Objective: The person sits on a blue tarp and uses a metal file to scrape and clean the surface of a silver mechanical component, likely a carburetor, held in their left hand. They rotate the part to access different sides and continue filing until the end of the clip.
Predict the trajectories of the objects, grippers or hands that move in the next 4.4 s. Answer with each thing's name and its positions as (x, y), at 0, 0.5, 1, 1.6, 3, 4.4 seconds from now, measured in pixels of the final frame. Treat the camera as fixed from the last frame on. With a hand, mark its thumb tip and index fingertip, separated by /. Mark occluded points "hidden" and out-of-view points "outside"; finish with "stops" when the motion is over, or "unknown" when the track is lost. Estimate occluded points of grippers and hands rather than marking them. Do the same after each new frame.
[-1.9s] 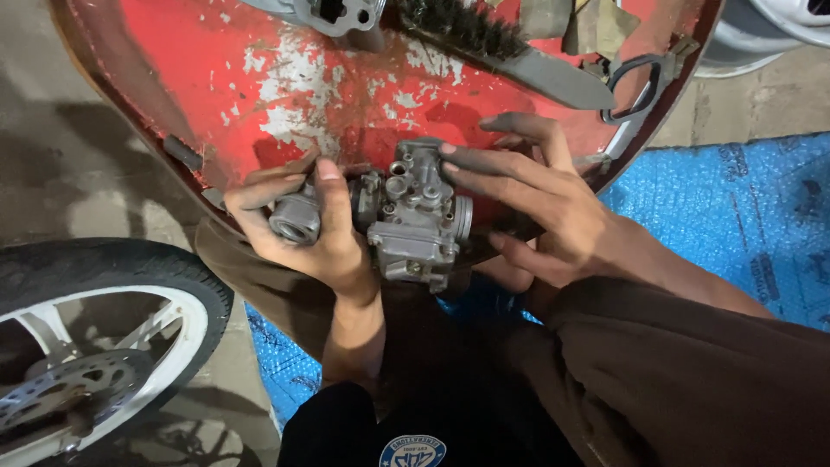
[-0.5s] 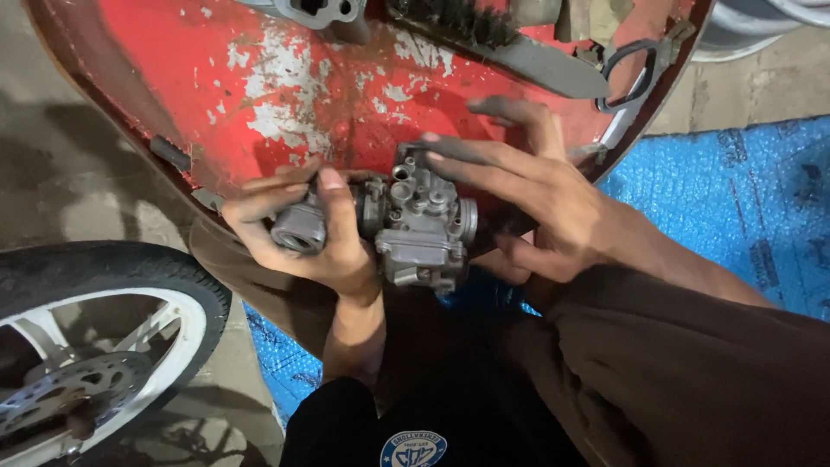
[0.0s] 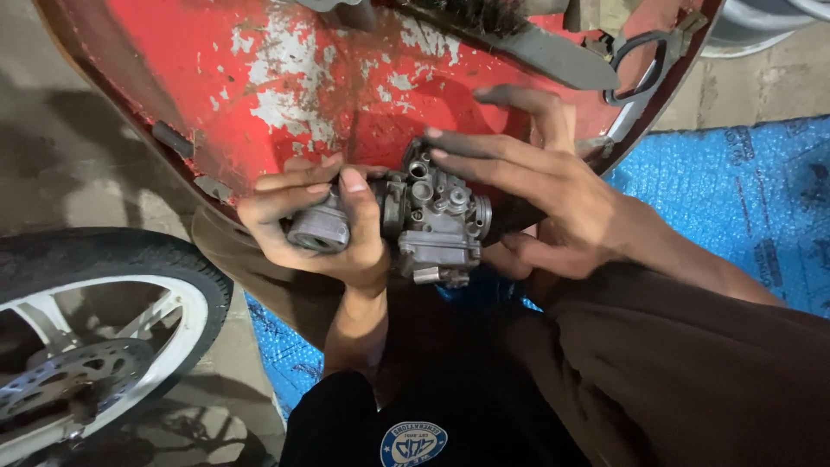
silver carburetor: (420, 215) (420, 219) (420, 217) (421, 218) (437, 237) (433, 237)
left hand: (349, 179)/(309, 193) (351, 183)/(313, 195) (355, 183)/(315, 194) (360, 185)/(315, 197) (389, 211)/(346, 222) (384, 212)/(346, 214)
right hand: (515, 249)/(441, 165) (519, 220)/(449, 164) (488, 222)/(443, 168) (487, 208)/(439, 170) (511, 178)/(512, 169) (477, 196)/(471, 187)

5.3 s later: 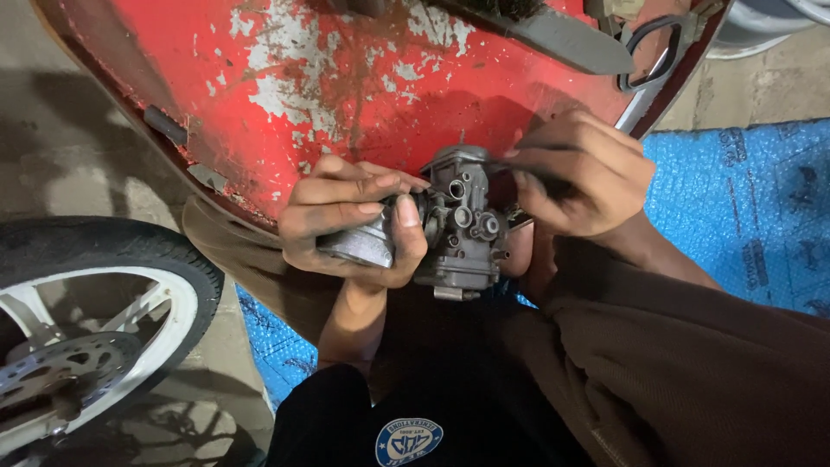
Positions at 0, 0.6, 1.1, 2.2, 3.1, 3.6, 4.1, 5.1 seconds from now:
silver carburetor: (445, 227) (446, 219) (438, 214) (437, 212) (435, 213) (434, 214) (434, 214) (436, 225)
small dark piece of sandpaper: (498, 165) (501, 146) (519, 128) (516, 136) (545, 134) (542, 131) (524, 128) hidden
left hand: (403, 199)/(359, 199) (406, 180)/(364, 179) (399, 165)/(354, 164) (399, 160)/(355, 160) (399, 162)/(355, 162) (396, 161)/(352, 158) (396, 161)/(352, 158) (409, 170)/(362, 164)
right hand: (508, 170)/(517, 157) (510, 155)/(517, 143) (523, 139)/(555, 158) (513, 145)/(525, 142) (551, 125)/(559, 130) (556, 126)/(551, 111) (523, 127)/(530, 115) (495, 210)/(473, 207)

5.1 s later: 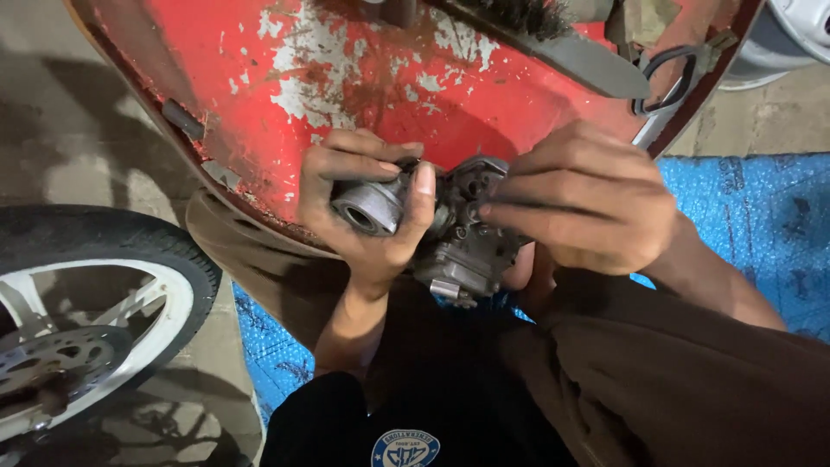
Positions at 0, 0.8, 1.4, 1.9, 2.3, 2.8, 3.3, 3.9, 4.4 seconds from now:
silver carburetor: (451, 228) (453, 231) (452, 231) (442, 227) (397, 200) (363, 171) (351, 174) (348, 176) (352, 185)
small dark piece of sandpaper: hidden hidden hidden (544, 148) (513, 143) (509, 142) (510, 146) (507, 142) (478, 163)
left hand: (427, 174)/(383, 166) (421, 175)/(382, 172) (421, 173)/(383, 170) (395, 200)/(361, 192) (350, 228)/(304, 231) (287, 131)/(250, 145) (282, 112)/(230, 121) (289, 129)/(159, 105) (296, 122)/(182, 85)
right hand: (509, 217)/(487, 213) (508, 208)/(503, 227) (522, 184)/(489, 201) (555, 137)/(554, 132) (531, 142)/(518, 137) (521, 144)/(514, 136) (518, 147)/(515, 138) (513, 147)/(513, 136) (485, 173)/(487, 162)

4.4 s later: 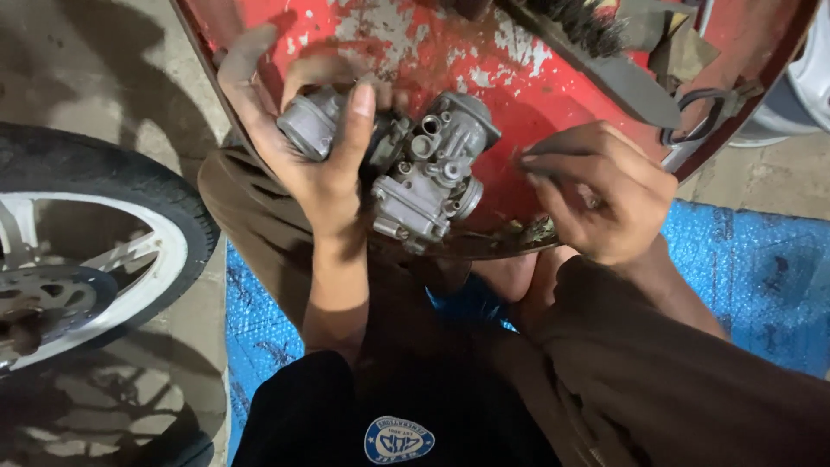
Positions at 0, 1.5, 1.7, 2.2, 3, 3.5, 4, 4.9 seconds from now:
silver carburetor: (411, 163) (421, 164) (422, 164) (423, 167) (434, 172) (430, 169) stops
left hand: (369, 93)/(272, 34) (361, 101)/(285, 76) (360, 101)/(291, 78) (358, 104)/(295, 84) (366, 112)/(293, 89) (365, 108)/(286, 89) (363, 105)/(287, 83) (359, 101)/(286, 79)
right hand: (529, 175)/(536, 164) (499, 192)/(489, 191) (494, 210)/(484, 175) (478, 247)/(481, 204) (502, 213)/(490, 204) (503, 202)/(490, 191) (499, 224)/(489, 206) (504, 198)/(494, 185)

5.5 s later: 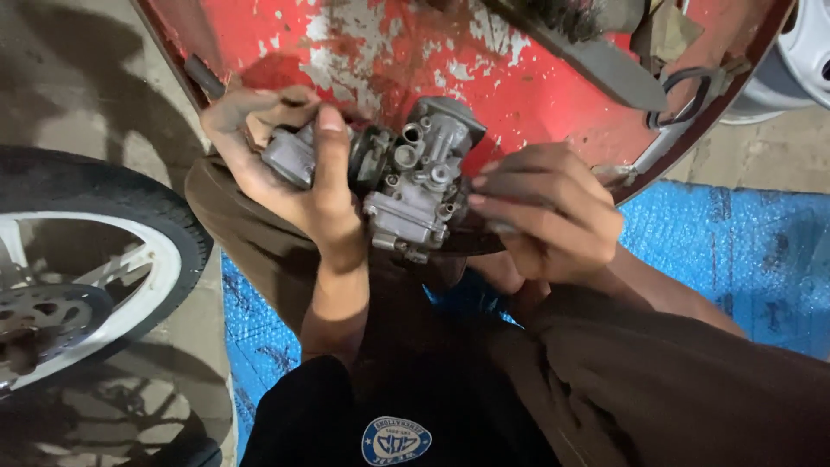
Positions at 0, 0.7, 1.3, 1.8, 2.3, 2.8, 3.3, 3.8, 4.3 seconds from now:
silver carburetor: (398, 173) (407, 178) (409, 180) (412, 176) (408, 178) (405, 162) (442, 137) (432, 107) (427, 91)
small dark piece of sandpaper: hidden (476, 181) (477, 182) (479, 178) (478, 180) (492, 167) (548, 148) (549, 137) (546, 131)
left hand: (329, 115)/(274, 100) (340, 125)/(289, 111) (338, 128)/(286, 118) (341, 123)/(298, 120) (336, 123)/(293, 120) (328, 99)/(280, 102) (396, 8)/(346, 41) outside (415, 120)/outside
right hand: (489, 212)/(470, 204) (494, 193)/(480, 179) (493, 192)/(481, 180) (492, 193)/(482, 175) (497, 195)/(486, 177) (508, 177)/(501, 166) (565, 148)/(567, 144) (551, 151)/(552, 139) (547, 143)/(549, 133)

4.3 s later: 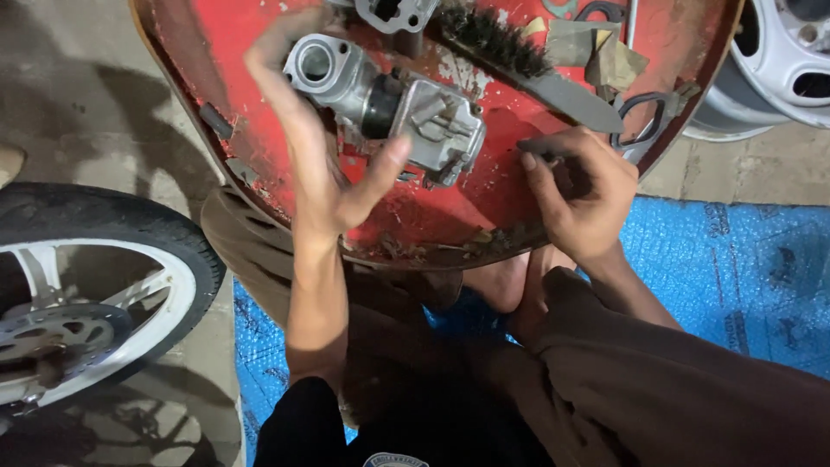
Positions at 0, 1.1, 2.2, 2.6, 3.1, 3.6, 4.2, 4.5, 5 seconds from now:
silver carburetor: (412, 118) (421, 122) (401, 138) (401, 139) (409, 139) (404, 137) (386, 132) (395, 131) (443, 133)
small dark piece of sandpaper: (529, 149) (535, 159) (534, 159) (533, 158) (535, 157) (538, 151) (531, 153) (531, 151) (564, 144)
left hand: (403, 143)/(308, 21) (461, 187)/(396, 74) (421, 185)/(368, 107) (423, 185)/(375, 113) (428, 183)/(382, 112) (428, 186)/(380, 118) (414, 162)/(337, 93) (383, 161)/(318, 83) (406, 153)/(370, 87)
right hand: (531, 161)/(531, 151) (544, 158)/(552, 153) (545, 158)/(550, 160) (544, 158)/(549, 155) (546, 158)/(553, 154) (541, 158)/(547, 143) (534, 158)/(543, 146) (537, 155)/(546, 143) (561, 154)/(571, 141)

